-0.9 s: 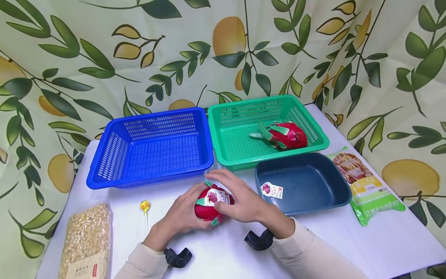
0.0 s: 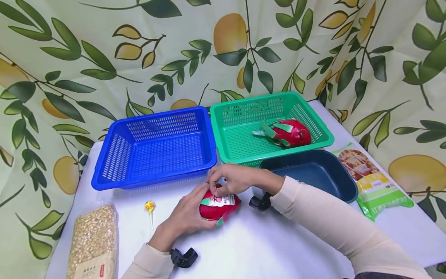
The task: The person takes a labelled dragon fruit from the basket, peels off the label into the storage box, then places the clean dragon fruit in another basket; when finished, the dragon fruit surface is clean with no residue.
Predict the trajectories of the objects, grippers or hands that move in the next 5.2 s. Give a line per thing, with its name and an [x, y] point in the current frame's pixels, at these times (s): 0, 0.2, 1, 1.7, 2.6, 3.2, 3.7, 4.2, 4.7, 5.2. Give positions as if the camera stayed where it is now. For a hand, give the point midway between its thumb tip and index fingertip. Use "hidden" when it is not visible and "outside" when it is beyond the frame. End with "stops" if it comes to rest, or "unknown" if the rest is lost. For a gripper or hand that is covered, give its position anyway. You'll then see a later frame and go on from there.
red dragon fruit: [220, 206] [219, 205] [219, 204] [220, 204] [220, 204] [220, 204] [220, 203] [228, 188] [253, 128] [260, 133]
white and red fruit label: [222, 200] [224, 199] [274, 175] [300, 186] stops
left hand: [220, 206] [219, 206] [219, 207] [219, 207] [220, 207] [221, 208] [220, 206] [226, 191] [253, 127] [262, 132]
right hand: [218, 197] [221, 196] [275, 173] [306, 183] [297, 185] [316, 154] [327, 139] stops

